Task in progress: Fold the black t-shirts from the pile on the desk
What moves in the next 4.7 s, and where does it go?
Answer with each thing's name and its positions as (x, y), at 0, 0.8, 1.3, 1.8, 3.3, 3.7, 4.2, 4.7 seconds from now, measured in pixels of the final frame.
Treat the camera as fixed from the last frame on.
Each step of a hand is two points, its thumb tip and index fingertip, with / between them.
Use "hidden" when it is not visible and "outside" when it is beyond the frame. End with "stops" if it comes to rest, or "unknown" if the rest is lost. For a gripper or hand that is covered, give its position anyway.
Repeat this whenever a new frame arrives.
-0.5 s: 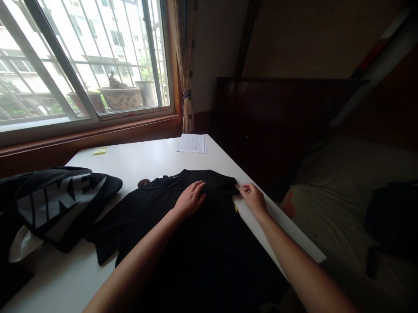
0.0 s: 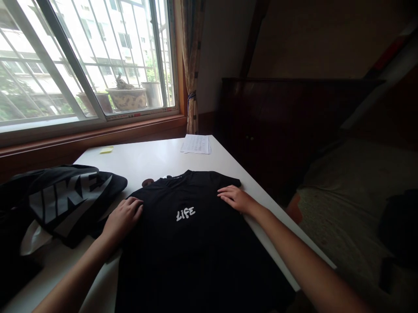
black t-shirt with white LIFE print: (191, 256) (187, 240) (186, 230) (185, 216) (178, 211) (176, 212) (173, 217) (172, 220)
left hand: (143, 206)/(145, 202) (140, 192)/(141, 183) (143, 183)/(145, 176) (146, 172)/(148, 166) (146, 230)/(152, 222) (110, 299)/(118, 265) (101, 300)/(109, 272) (88, 292)/(91, 277)
right hand: (224, 197)/(217, 196) (225, 179)/(219, 176) (223, 174)/(220, 171) (222, 168)/(219, 167) (227, 226)/(223, 220) (221, 296)/(220, 290) (232, 284)/(227, 290) (237, 279)/(231, 282)

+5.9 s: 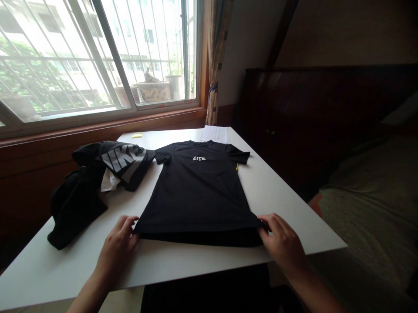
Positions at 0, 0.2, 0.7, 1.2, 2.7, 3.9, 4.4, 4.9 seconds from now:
left hand: (135, 230)/(138, 222) (135, 231)/(139, 225) (133, 234)/(139, 232) (135, 235)/(135, 237) (176, 233)/(181, 230) (221, 250)/(219, 244) (253, 261)/(252, 254) (256, 264)/(251, 259)
right hand: (262, 224)/(258, 221) (265, 228)/(259, 224) (271, 239)/(259, 232) (270, 248)/(262, 246) (254, 208)/(253, 209) (242, 180)/(242, 180) (242, 178)/(241, 178) (246, 172)/(245, 173)

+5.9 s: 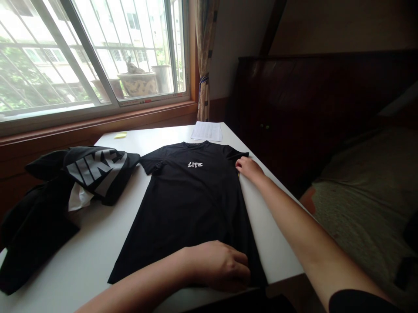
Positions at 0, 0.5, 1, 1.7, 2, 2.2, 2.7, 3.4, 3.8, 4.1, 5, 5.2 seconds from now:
black t-shirt with white LIFE print: (193, 200) (193, 199) (198, 198) (199, 200) (199, 200) (198, 199) (198, 200) (199, 200) (199, 201) (199, 200) (199, 199) (202, 198)
left hand: (246, 292)/(242, 286) (263, 259)/(255, 241) (257, 259)/(252, 244) (255, 248)/(251, 246) (254, 259)/(247, 253) (253, 261)/(249, 253) (259, 271)/(244, 252) (235, 248)/(234, 248) (251, 284)/(245, 276) (244, 293)/(243, 283) (248, 258)/(253, 242) (214, 218)/(220, 205)
right hand: (238, 167)/(236, 167) (237, 170)/(237, 170) (245, 170)/(244, 171) (245, 170)/(245, 171) (243, 179)/(243, 178) (245, 182)/(244, 181) (247, 182)/(246, 183) (249, 181)/(250, 183) (247, 181)/(247, 180) (248, 181)/(248, 181) (249, 179)/(249, 180) (251, 176)/(251, 175)

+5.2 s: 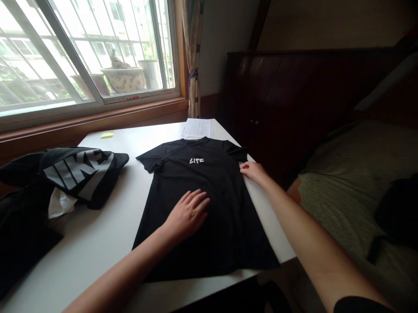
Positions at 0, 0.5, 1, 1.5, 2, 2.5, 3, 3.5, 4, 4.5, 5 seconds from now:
black t-shirt with white LIFE print: (195, 196) (196, 196) (178, 191) (178, 192) (178, 194) stops
left hand: (206, 214)/(211, 201) (149, 204)/(148, 188) (130, 183)/(134, 176) (131, 242)/(139, 222) (103, 239)/(109, 224) (88, 240)/(95, 225) (91, 235)/(93, 224) (87, 233)/(87, 226) stops
right hand: (242, 171)/(242, 170) (239, 173)/(238, 171) (221, 178)/(222, 180) (222, 229)/(218, 225) (224, 242)/(224, 247) (225, 254)/(229, 261) (222, 267)/(224, 268) (226, 262)/(230, 272) (229, 267)/(234, 272) (231, 271)/(233, 275) (223, 277)/(227, 283)

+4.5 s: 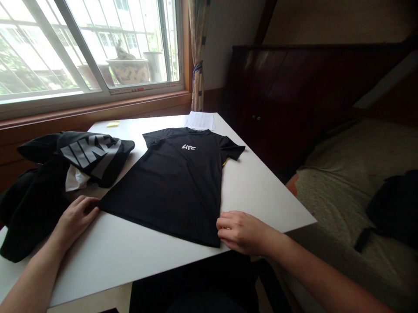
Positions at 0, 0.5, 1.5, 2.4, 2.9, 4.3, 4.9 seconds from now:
left hand: (100, 207)/(100, 203) (99, 207)/(99, 203) (97, 206)/(96, 201) (95, 211)/(98, 207) (122, 209)/(126, 205) (201, 255)/(199, 256) (216, 264)/(209, 245)
right hand: (225, 238)/(226, 241) (218, 242)/(221, 246) (208, 240)/(210, 242) (217, 251)/(216, 250) (220, 244)/(215, 246) (220, 202)/(221, 204) (219, 191)/(220, 192)

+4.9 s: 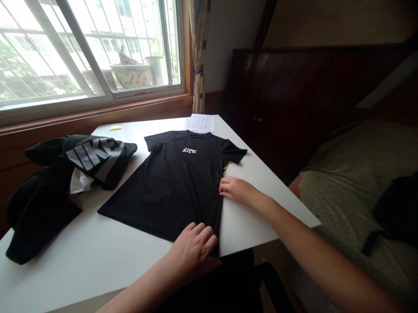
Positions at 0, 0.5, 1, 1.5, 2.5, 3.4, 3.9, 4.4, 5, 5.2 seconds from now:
left hand: (219, 267)/(211, 248) (221, 257)/(219, 256) (217, 260)/(214, 258) (215, 263)/(212, 260) (210, 261)/(205, 260) (214, 264)/(215, 263) (231, 210)/(230, 190) (240, 227)/(234, 201) (239, 231)/(235, 203) (238, 233)/(236, 205)
right hand: (221, 193)/(222, 195) (223, 186)/(219, 182) (224, 172)/(224, 169) (229, 161)/(229, 162) (230, 158)/(230, 159) (232, 161)/(230, 161) (233, 161)/(231, 160) (233, 160)/(230, 160) (230, 170)/(227, 163) (232, 165)/(228, 163)

